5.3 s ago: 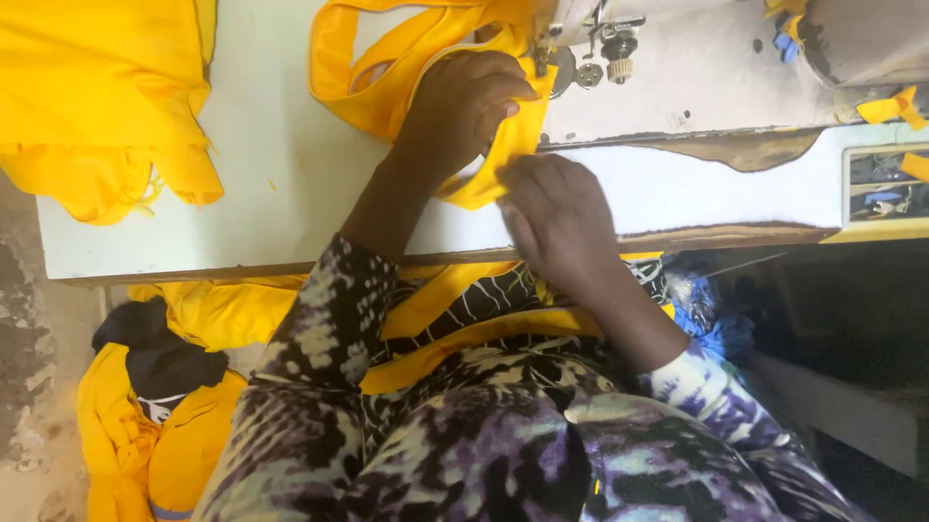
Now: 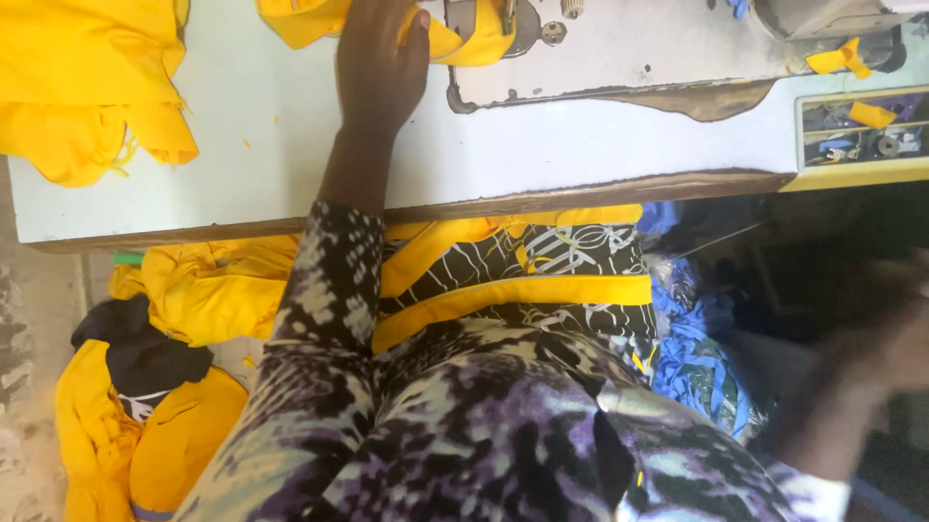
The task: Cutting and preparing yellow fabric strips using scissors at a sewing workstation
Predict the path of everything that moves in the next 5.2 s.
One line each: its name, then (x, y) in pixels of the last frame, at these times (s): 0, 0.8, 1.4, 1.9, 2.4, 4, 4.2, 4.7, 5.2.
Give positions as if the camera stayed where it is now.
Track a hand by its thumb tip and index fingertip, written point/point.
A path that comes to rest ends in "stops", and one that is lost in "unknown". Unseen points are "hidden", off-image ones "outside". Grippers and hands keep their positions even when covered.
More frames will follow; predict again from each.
yellow fabric strip: (476, 46) (441, 19) stops
yellow fabric strip: hidden (484, 223) (251, 128) (384, 159) (450, 135) (481, 160) (455, 149) (487, 161) (491, 183)
left hand: (417, 16)/(415, 4) (467, 220)/(491, 183) (127, 86)/(92, 28) (182, 89)/(194, 32) (201, 115)/(205, 93) outside outside (500, 92)/(522, 53) (466, 69)/(477, 41)
right hand: (897, 255)/(918, 261) (507, 288)/(475, 280) (685, 133)/(677, 156) (523, 219)/(512, 235) (656, 127)/(685, 139) unknown

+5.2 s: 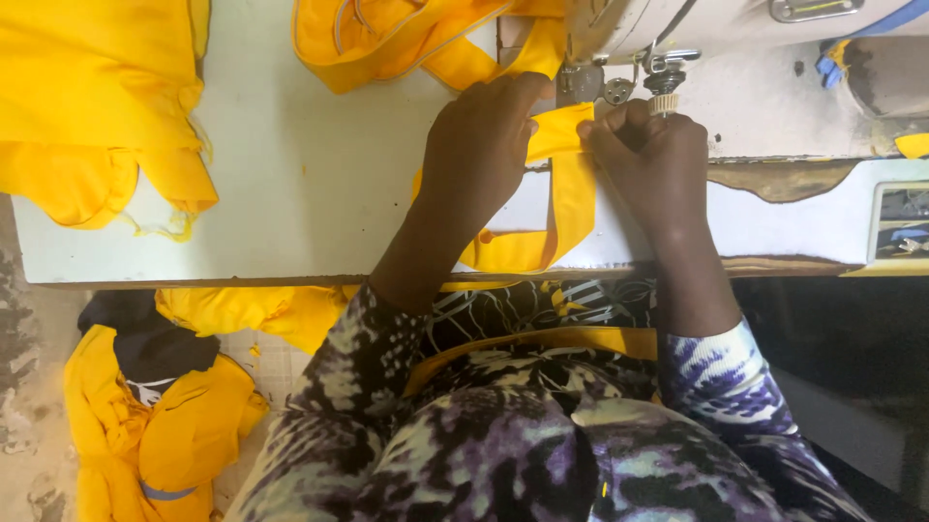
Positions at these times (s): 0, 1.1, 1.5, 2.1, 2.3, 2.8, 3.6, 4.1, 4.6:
yellow fabric strip: (537, 249) (554, 112) (547, 103) (410, 92) (415, 133) (517, 199) (517, 165) (515, 147) (471, 118)
left hand: (520, 125)/(538, 99) (558, 121)/(557, 93) (554, 105)/(551, 83) (540, 63)/(542, 47) (525, 112)/(526, 81) (563, 162)/(568, 119) (557, 104)/(553, 78) (521, 57)/(524, 33) (404, 2)/(394, 23)
right hand: (588, 126)/(594, 148) (580, 169)/(566, 136) (566, 159)/(556, 123) (599, 172)/(583, 141) (632, 183)/(621, 150) (637, 186)/(628, 154) unknown

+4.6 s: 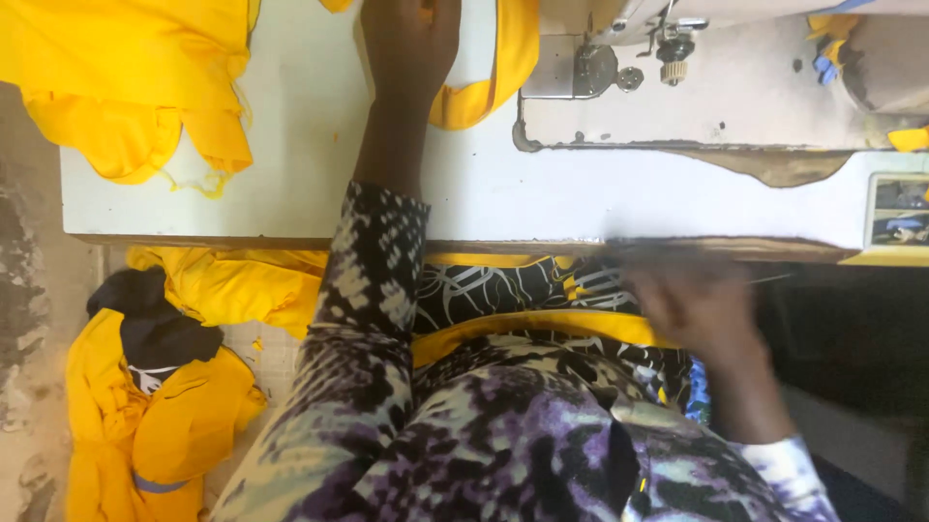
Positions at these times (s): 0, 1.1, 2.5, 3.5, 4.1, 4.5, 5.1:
yellow fabric strip: (491, 90) (433, 67) stops
yellow fabric strip: (486, 260) (628, 303) (529, 220) (588, 227) (533, 164) (570, 86) (554, 60)
left hand: outside (602, 360)/(626, 360) (410, 58)/(508, 75) (579, 86)/(585, 94) (563, 121)/(592, 120) (573, 102)/(565, 75) (564, 70)/(575, 27)
right hand: (633, 277)/(624, 263) (690, 227)/(699, 227) (649, 127)/(658, 112) (630, 112)/(638, 130) (631, 135)/(605, 116) (600, 146)/(586, 112) (568, 136)/(563, 88)

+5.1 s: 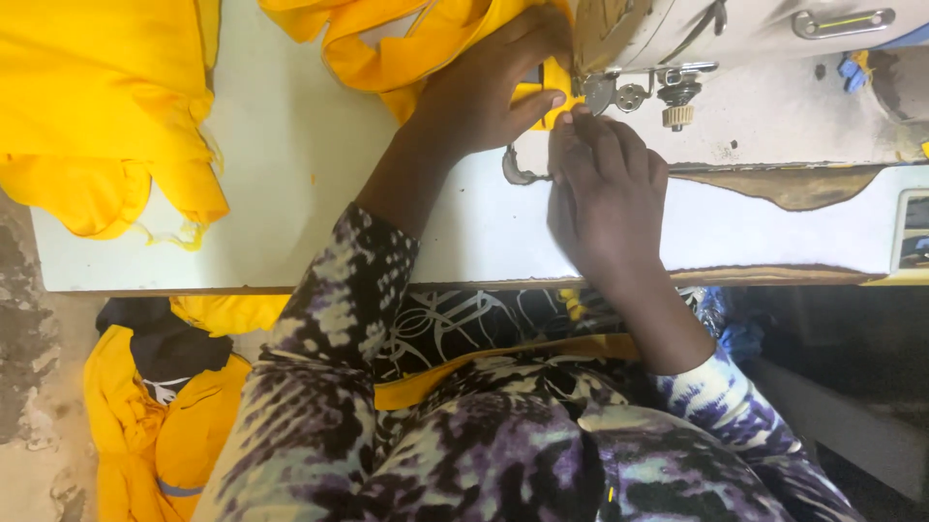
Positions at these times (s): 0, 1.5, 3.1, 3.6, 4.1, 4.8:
black-handled scissors: hidden hidden outside (875, 274) (591, 347) (416, 364)
yellow fabric strip: (549, 99) (519, 211) (342, 143) (299, 249) (280, 291) (299, 353)
bunch of yellow fabric loops: (305, 15) (305, 15) outside (317, 73) stops
left hand: (560, 100)/(571, 56) (537, 148)/(562, 109) outside (408, 234)/(424, 224) (366, 296)/(398, 293) (249, 348)/(283, 328)
right hand: (567, 174)/(559, 125) (639, 176)/(628, 146) unknown

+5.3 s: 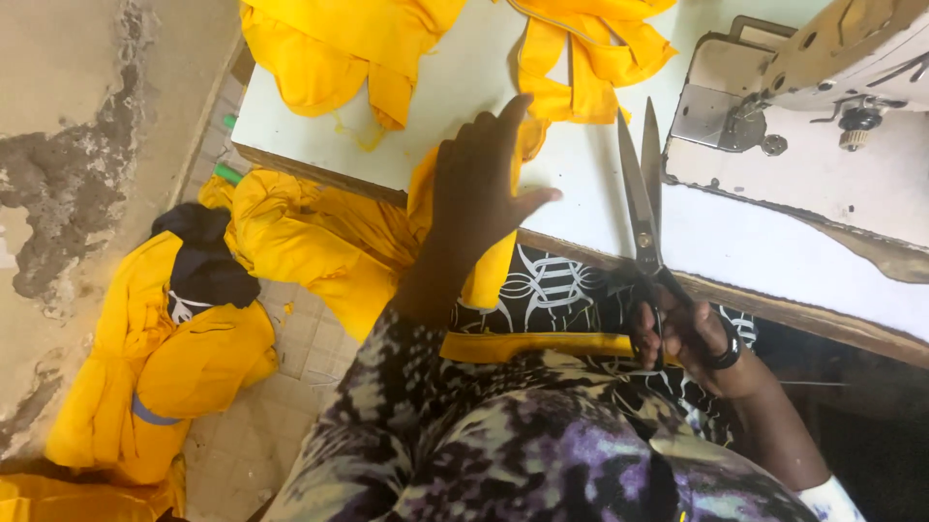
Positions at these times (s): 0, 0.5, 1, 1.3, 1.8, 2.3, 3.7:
black-handled scissors: (649, 254) (571, 267) (610, 276) (611, 275) (607, 275) (588, 258) (598, 269)
yellow fabric strip: (569, 94) (548, 134) (570, 140) (578, 159) (486, 128) (506, 146) (492, 168)
yellow fabric strip: (486, 246) (472, 259) (499, 246) (501, 261) (479, 241) (491, 257) (506, 274)
left hand: (556, 189)/(518, 124) (497, 192)/(493, 170) (526, 155)/(510, 155) (552, 195)/(543, 174) (466, 139)/(445, 112) (492, 174)/(477, 136) (457, 109)/(482, 122)
right hand: (701, 305)/(628, 309) (622, 318)/(580, 316) (639, 361)/(615, 355) (645, 353)/(609, 348) (648, 339)/(607, 340) (608, 339)/(579, 327) (618, 354)/(591, 333)

